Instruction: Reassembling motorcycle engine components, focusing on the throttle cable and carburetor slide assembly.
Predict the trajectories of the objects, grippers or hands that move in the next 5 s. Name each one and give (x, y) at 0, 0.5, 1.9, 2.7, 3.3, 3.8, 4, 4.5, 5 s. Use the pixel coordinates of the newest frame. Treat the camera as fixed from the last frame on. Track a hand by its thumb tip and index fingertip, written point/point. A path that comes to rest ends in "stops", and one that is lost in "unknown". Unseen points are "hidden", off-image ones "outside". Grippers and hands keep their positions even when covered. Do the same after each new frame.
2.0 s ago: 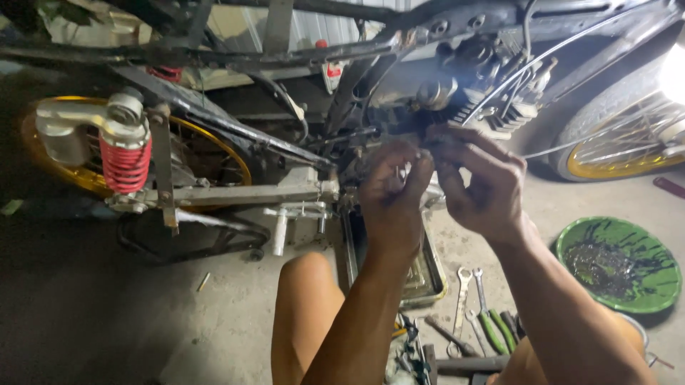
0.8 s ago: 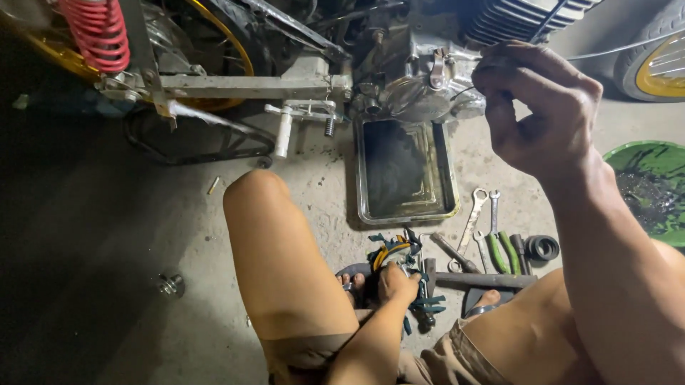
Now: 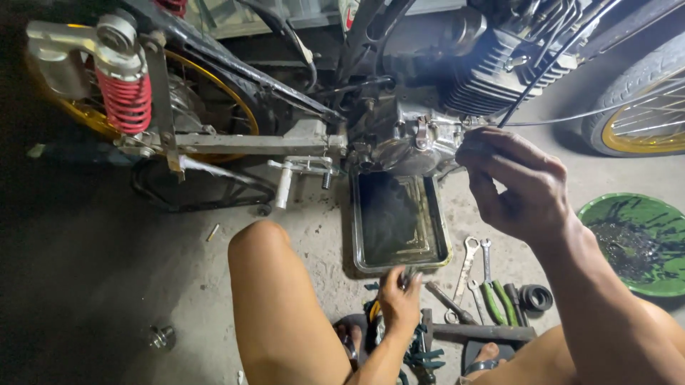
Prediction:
black throttle cable with cap and spring: (516, 105) (547, 110) (525, 121) (533, 119) (529, 125) (539, 114) (532, 113) (532, 115) (541, 106)
cylindrical metal carburetor slide: (408, 278) (436, 188) (441, 177) (457, 195) (448, 186) (422, 185) (409, 196) (413, 192) (437, 193)
left hand: (419, 282)/(408, 272) (437, 197)/(435, 175) (449, 190)/(443, 163) (454, 206)/(458, 186) (456, 195)/(466, 189) (426, 200)/(428, 177) (447, 204)/(437, 184) (444, 186)/(445, 181) (448, 196)/(449, 183)
right hand: (481, 172)/(462, 157) (510, 181)/(496, 166) (474, 192)/(468, 171) (482, 179)/(483, 182) (485, 189)/(480, 183) (488, 186)/(478, 169) (477, 182)/(470, 163) (472, 184)/(470, 165) (482, 178)/(474, 161)

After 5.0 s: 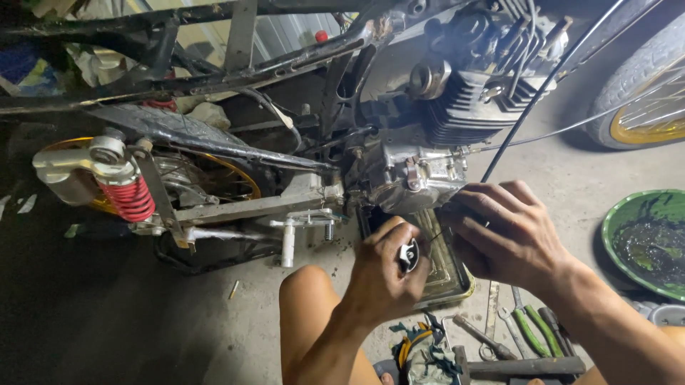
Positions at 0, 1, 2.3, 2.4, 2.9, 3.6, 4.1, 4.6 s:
black throttle cable with cap and spring: (499, 155) (517, 134) (541, 149) (542, 150) (530, 145) (526, 147) (530, 145) (543, 143)
cylindrical metal carburetor slide: (408, 255) (392, 240) (403, 214) (405, 215) (411, 212) (419, 213) (419, 208) (398, 214)
left hand: (420, 256)/(418, 244) (410, 241)/(410, 230) (416, 241)/(414, 165) (417, 243)/(415, 165) (418, 242)/(435, 170) (425, 236)/(451, 175) (420, 230)/(438, 188) (407, 232)/(411, 196)
right hand: (454, 232)/(441, 217) (454, 231)/(445, 218) (440, 221)/(441, 209) (437, 222)/(439, 210) (435, 223)/(430, 209) (444, 242)/(439, 224) (443, 237)/(436, 220) (452, 225)/(448, 214)

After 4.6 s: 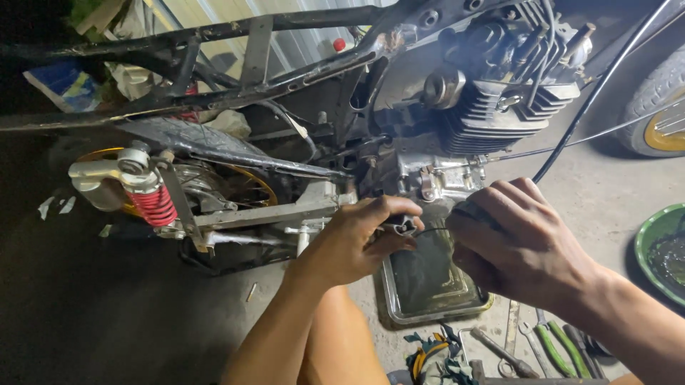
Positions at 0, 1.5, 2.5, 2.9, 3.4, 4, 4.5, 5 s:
black throttle cable with cap and spring: (552, 158) (537, 158) (537, 162) (538, 161) (539, 165) (542, 160) (540, 157) (545, 144)
cylindrical metal carburetor slide: (401, 226) (423, 223) (434, 232) (444, 231) (443, 233) (442, 237) (442, 239) (424, 251)
left hand: (410, 244)/(414, 209) (430, 240)/(432, 212) (439, 251)/(446, 194) (451, 247)/(448, 197) (449, 244)/(450, 202) (445, 250)/(446, 201) (454, 255)/(458, 205) (442, 266)/(425, 206)
right hand: (456, 239)/(451, 229) (450, 244)/(446, 235) (438, 253)/(457, 246) (463, 250)/(469, 253) (463, 257)/(456, 249) (460, 247)/(467, 247) (460, 248)/(466, 248) (489, 233)/(494, 245)

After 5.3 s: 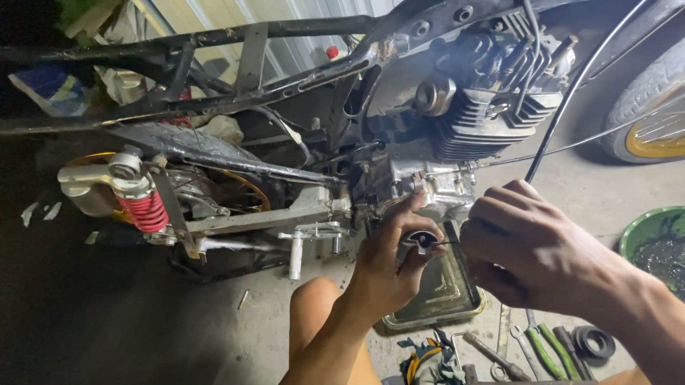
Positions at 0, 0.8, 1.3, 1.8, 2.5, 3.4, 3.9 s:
cylindrical metal carburetor slide: (421, 242) (439, 233) (444, 238) (447, 239) (441, 252) (443, 250) (436, 247)
left hand: (435, 248)/(426, 218) (436, 235)/(436, 193) (441, 247)/(448, 202) (452, 252)/(445, 196) (457, 271)/(450, 204) (455, 274)/(449, 202) (453, 270)/(436, 195)
right hand: (472, 255)/(476, 256) (459, 258)/(461, 246) (467, 250)/(468, 250) (467, 255)/(475, 253) (469, 249)/(473, 248) (477, 258)/(468, 247) (465, 254)/(460, 244)

